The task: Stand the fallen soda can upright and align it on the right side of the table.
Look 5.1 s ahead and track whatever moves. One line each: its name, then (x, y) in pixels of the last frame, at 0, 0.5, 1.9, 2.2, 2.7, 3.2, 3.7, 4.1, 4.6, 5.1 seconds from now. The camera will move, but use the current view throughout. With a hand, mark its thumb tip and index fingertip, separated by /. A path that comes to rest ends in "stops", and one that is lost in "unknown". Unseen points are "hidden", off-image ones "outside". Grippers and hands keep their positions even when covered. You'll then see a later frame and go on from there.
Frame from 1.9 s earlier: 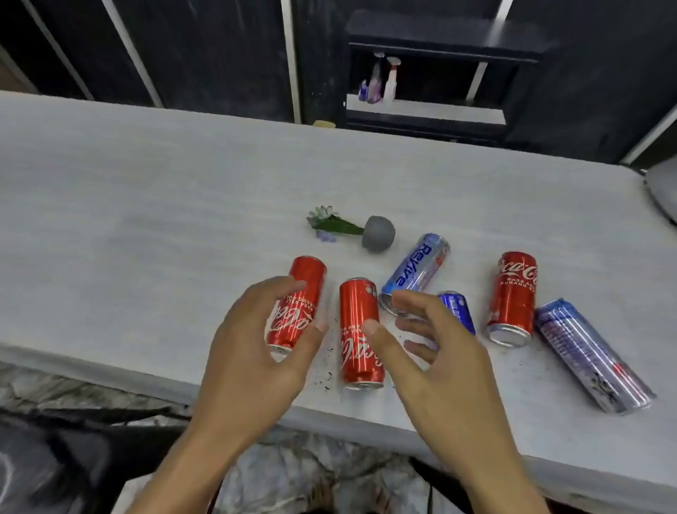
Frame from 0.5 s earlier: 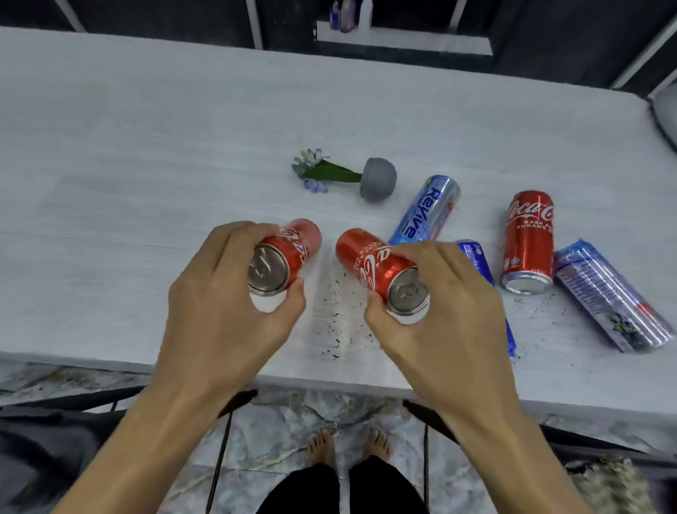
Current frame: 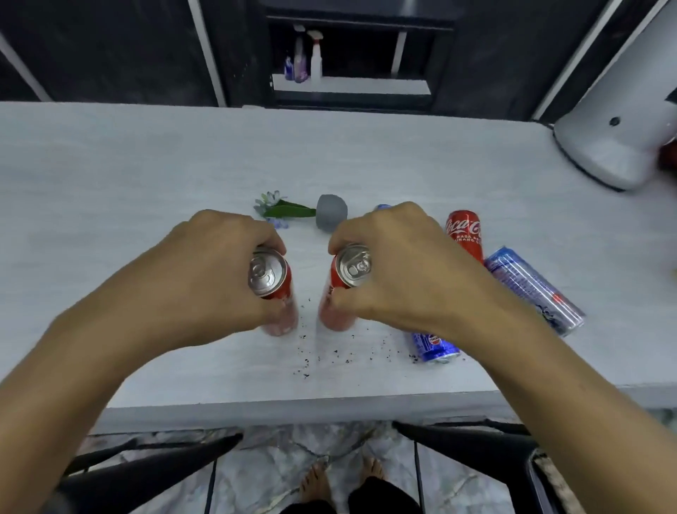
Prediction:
red Coca-Cola can: (275, 291) (462, 287) (619, 183) (608, 187) (597, 187) (602, 183) (610, 192) stops
red Coca-Cola can: (345, 288) (539, 283) (656, 186) (639, 187) (625, 190) (631, 185) (638, 180) stops
left hand: (296, 319)/(288, 260) (510, 312)/(477, 249) (670, 171)/(651, 149) (657, 173)/(639, 153) (646, 172)/(628, 151) (650, 167)/(644, 136) (613, 169)/(606, 135) (514, 202)/(509, 157) (444, 237)/(435, 193) (397, 280)/(374, 233)
right hand: (335, 297)/(327, 251) (560, 286)/(533, 231) (675, 158)/(676, 144) (658, 160)/(661, 148) (648, 161)/(648, 151) (659, 155)/(662, 130) (650, 166)/(652, 154) (565, 204)/(569, 171) (478, 246)/(484, 207) (430, 333)/(456, 299)

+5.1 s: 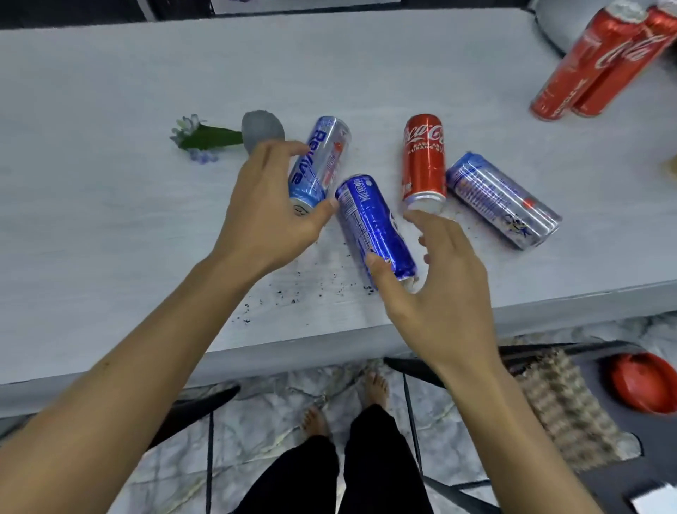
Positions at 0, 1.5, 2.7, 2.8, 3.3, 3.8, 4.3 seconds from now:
blue and silver Revive can: (318, 163) (311, 173) (645, 105) (638, 100) (623, 103) (608, 104) (625, 92)
dark blue Pepsi can: (376, 230) (407, 182) outside outside (666, 95) (657, 96) (662, 94)
left hand: (337, 201)/(306, 147) (330, 161)/(335, 115) outside outside outside outside/(666, 48) outside
right hand: (375, 256)/(405, 214) (409, 167)/(410, 118) outside outside outside outside outside

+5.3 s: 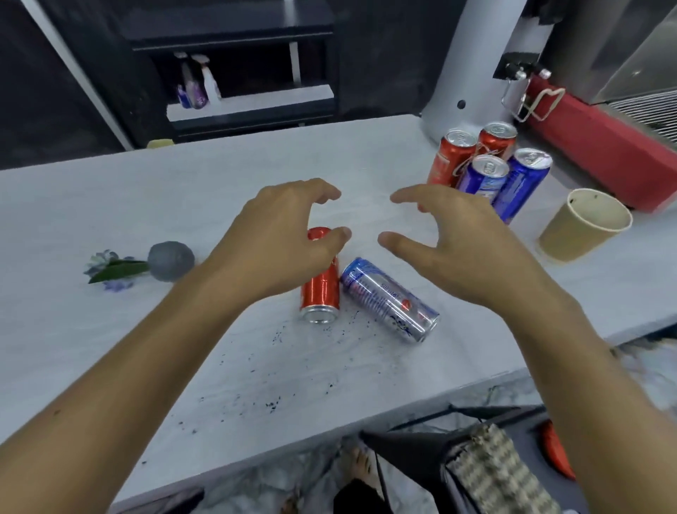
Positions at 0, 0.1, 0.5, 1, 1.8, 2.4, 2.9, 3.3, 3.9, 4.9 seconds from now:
red Coca-Cola can: (320, 278) (320, 278) (320, 278) (320, 273) (335, 270) (454, 242) (516, 215) (506, 222) (500, 227) (500, 233)
blue and silver Revive can: (389, 300) (389, 300) (389, 300) (388, 301) (399, 275) (512, 239) (561, 215) (552, 221) (551, 221) (549, 226)
left hand: (351, 227)/(340, 186) (343, 231)/(329, 191) (330, 241)/(304, 221) (340, 264)/(307, 252) (357, 276)/(321, 235) (474, 273)/(437, 222) (540, 236)/(502, 192) (529, 242)/(494, 202) (522, 246)/(490, 203) (452, 286)/(442, 255)
right hand: (378, 232)/(388, 191) (369, 239)/(380, 198) (350, 268)/(366, 232) (360, 306)/(382, 277) (379, 274)/(408, 246) (487, 247)/(538, 223) (539, 219)/(585, 201) (534, 223)/(572, 209) (535, 223)/(573, 208) (496, 298)/(509, 280)

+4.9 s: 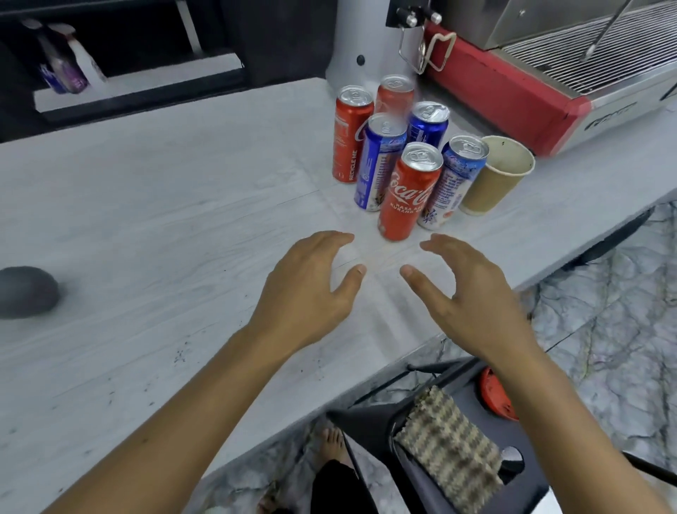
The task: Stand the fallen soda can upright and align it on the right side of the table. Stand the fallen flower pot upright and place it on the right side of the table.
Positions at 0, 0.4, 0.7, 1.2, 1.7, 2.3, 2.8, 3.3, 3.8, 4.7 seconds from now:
small gray flower pot with purple flower: (26, 291) (26, 291) (26, 291) (26, 291) (17, 294) (22, 291) (41, 289) (195, 230) (281, 178) (298, 176)
left hand: (361, 264)/(349, 231) (225, 330)/(220, 283) (95, 373)/(90, 321) outside outside outside outside (69, 309)/(70, 252) (218, 227)/(214, 185) (261, 235)/(257, 195)
right hand: (406, 269)/(421, 246) (251, 338)/(277, 289) (119, 378)/(157, 310) outside outside (6, 311)/outside (1, 320)/(20, 276) (167, 251)/(196, 203) (261, 189)/(284, 155) (281, 185)/(303, 162)

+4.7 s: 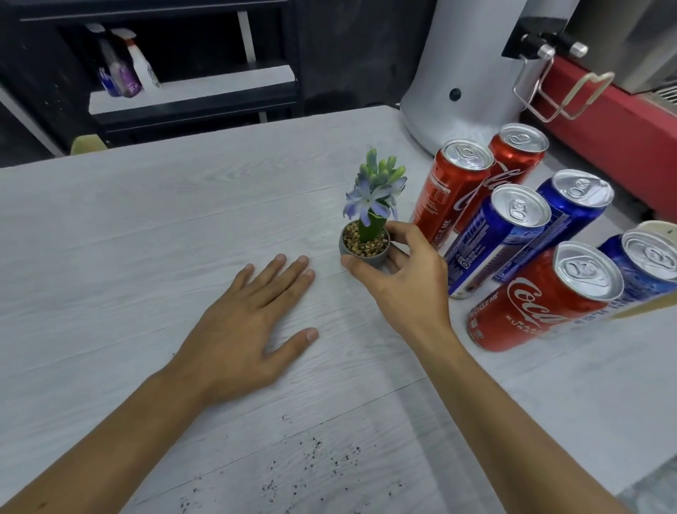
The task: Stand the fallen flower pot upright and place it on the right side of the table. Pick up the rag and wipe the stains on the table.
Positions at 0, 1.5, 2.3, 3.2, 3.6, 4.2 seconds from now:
left hand: (312, 327)/(311, 266) (333, 450)/(335, 355) outside outside outside outside
right hand: (344, 258)/(375, 227) (377, 457)/(404, 374) outside outside outside outside

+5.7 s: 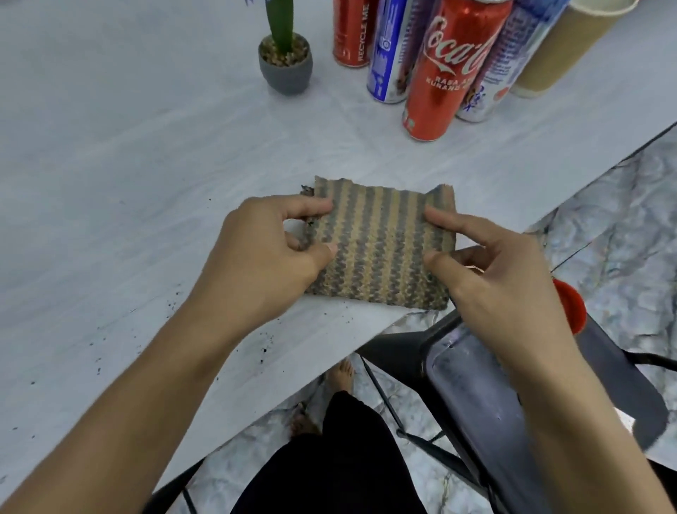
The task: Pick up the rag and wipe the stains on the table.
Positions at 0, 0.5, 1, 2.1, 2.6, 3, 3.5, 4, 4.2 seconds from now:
beige and gray striped rag: (379, 244) (362, 238) (371, 237) (290, 336) (361, 266) (293, 239) (181, 302) (227, 377) (242, 355)
left hand: (335, 240)/(333, 198) (214, 186)/(218, 152) (154, 174)/(159, 127) (153, 174)/(159, 127) (151, 175)/(158, 129) (113, 188)/(133, 142) (114, 191)/(133, 144) (114, 191)/(132, 145) (107, 200)/(129, 152)
right hand: (433, 251)/(427, 209) (368, 230)/(385, 200) (321, 227)/(359, 177) (232, 332)/(276, 273) (315, 251)/(369, 211) (238, 213)/(285, 170) (112, 304)/(152, 240) (171, 378)/(229, 311) (192, 347)/(256, 285)

